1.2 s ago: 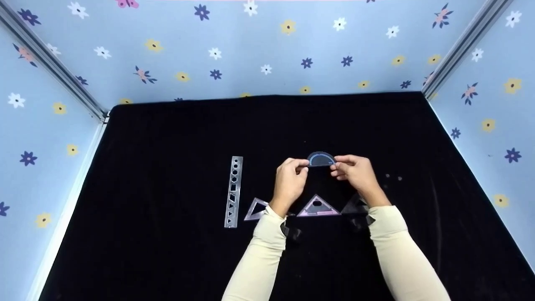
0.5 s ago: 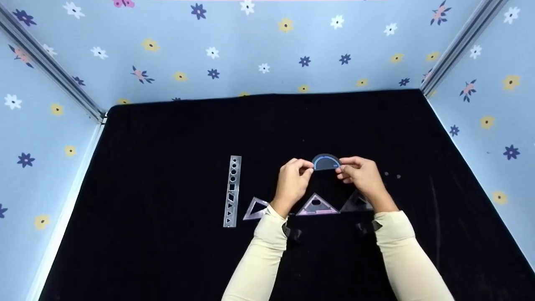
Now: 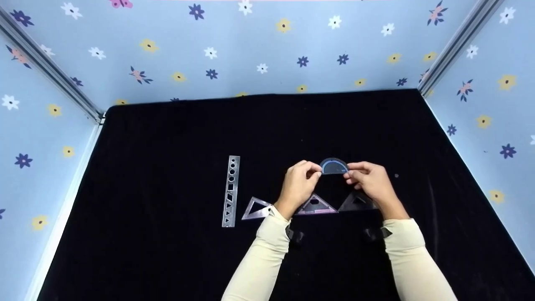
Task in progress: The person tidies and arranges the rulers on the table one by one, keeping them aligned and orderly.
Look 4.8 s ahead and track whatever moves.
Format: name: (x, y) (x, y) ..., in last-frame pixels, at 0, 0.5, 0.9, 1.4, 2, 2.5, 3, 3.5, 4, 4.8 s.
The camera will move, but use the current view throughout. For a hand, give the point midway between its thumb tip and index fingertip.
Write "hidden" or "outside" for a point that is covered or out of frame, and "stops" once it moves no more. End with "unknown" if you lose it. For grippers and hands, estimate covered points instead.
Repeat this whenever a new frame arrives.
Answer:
blue semicircular protractor: (334, 166) (342, 171) (349, 175) (357, 181) (360, 182) (366, 182) (374, 185) (388, 186) (389, 186) (393, 189)
left hand: (314, 168) (322, 170) (329, 175) (335, 186) (337, 188) (344, 190) (353, 196) (366, 198) (368, 197) (372, 203)
right hand: (342, 166) (351, 170) (358, 173) (366, 178) (369, 179) (374, 179) (382, 180) (395, 182) (398, 183) (401, 184)

